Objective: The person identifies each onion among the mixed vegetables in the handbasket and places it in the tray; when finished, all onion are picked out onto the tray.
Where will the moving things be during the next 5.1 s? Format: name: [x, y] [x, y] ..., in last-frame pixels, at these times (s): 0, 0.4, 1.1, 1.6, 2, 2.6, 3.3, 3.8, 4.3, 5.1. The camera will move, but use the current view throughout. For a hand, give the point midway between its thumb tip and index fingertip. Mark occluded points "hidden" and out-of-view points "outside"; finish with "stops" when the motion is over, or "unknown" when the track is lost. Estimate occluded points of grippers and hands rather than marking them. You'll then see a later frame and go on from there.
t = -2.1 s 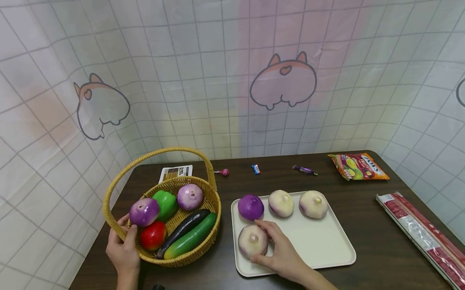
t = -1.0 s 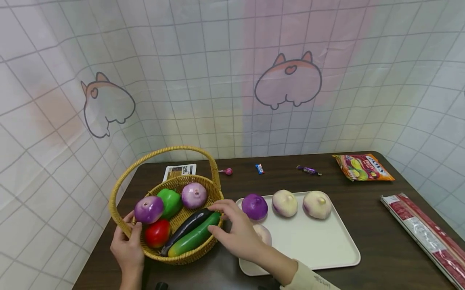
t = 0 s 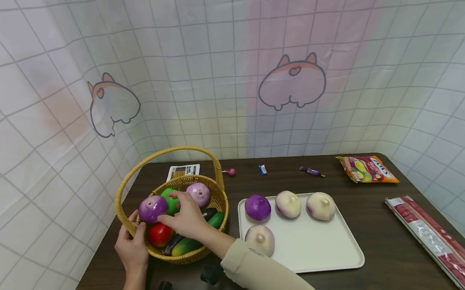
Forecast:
purple and white onion: [153, 209] [154, 209] [154, 211] [152, 211] [161, 207] [178, 213] [211, 222] [240, 214] [270, 213] [297, 220]
right hand: [166, 203] [162, 201] [157, 206] [154, 206] [161, 203] [174, 208] [208, 219] [237, 212] [267, 211] [291, 214]

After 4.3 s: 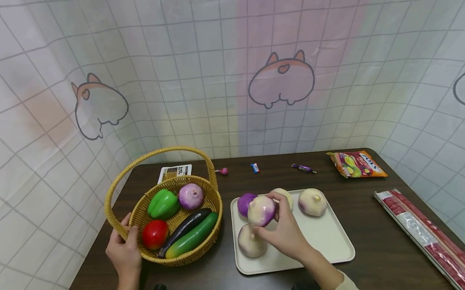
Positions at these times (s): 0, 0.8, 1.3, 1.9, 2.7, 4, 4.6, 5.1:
purple and white onion: [262, 211] [289, 217] [292, 222] [290, 229] stops
right hand: [259, 209] [283, 211] [288, 217] [287, 225] [288, 229] [268, 201] [201, 207] [187, 201]

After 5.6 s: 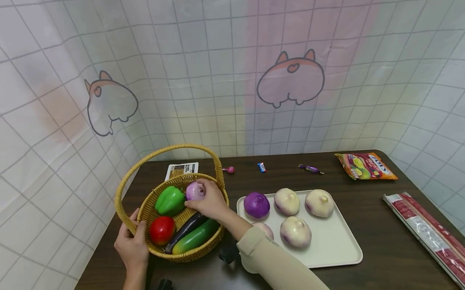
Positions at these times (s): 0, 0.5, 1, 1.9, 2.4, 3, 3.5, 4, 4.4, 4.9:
purple onion: [196, 193] [194, 196] [192, 196] [191, 197] [191, 198] [207, 205] [240, 205] [270, 205] [302, 206] [326, 217]
right hand: [192, 189] [190, 192] [189, 192] [189, 192] [187, 195] [203, 200] [236, 202] [266, 203] [298, 201] [319, 209]

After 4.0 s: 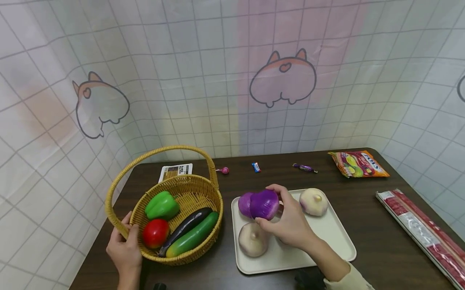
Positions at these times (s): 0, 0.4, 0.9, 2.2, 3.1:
purple onion: [264, 205] [296, 205] [320, 215] [331, 230] [327, 234]
right hand: [260, 203] [291, 200] [312, 208] [325, 225] [330, 220]

